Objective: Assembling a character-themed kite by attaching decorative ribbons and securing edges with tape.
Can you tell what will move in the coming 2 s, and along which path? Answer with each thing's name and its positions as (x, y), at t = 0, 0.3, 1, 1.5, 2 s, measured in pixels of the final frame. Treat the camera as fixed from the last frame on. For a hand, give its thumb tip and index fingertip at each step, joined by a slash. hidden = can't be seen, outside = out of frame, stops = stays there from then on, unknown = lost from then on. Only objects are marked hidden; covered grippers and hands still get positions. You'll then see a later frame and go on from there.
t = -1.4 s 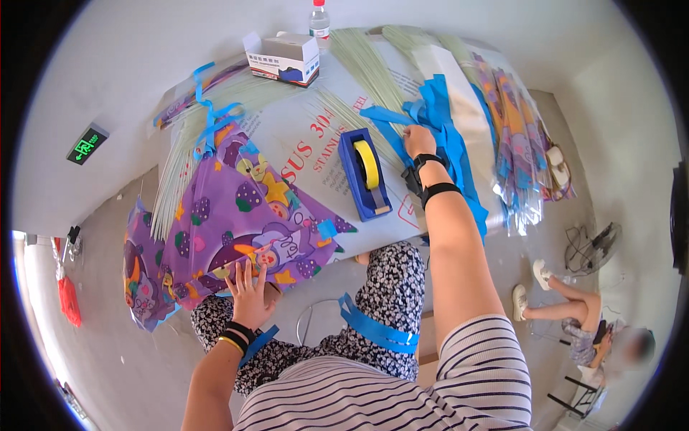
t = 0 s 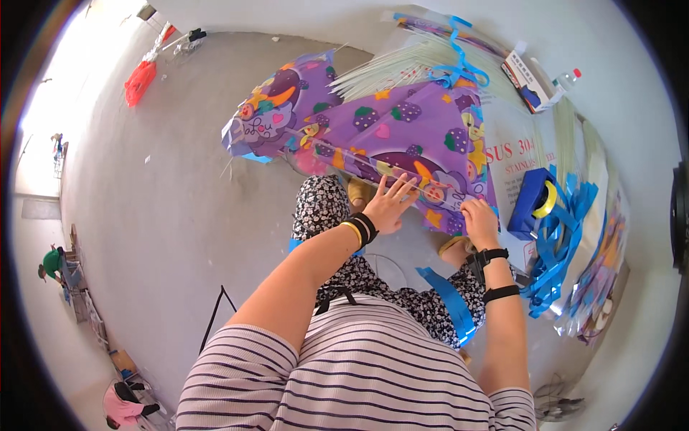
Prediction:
thin translucent kite rod: (379, 168) (378, 173) (391, 182) stops
left hand: (398, 220)/(417, 192) (395, 212)/(410, 187) (385, 217)/(403, 191) (378, 214)/(397, 189) (377, 214)/(395, 188)

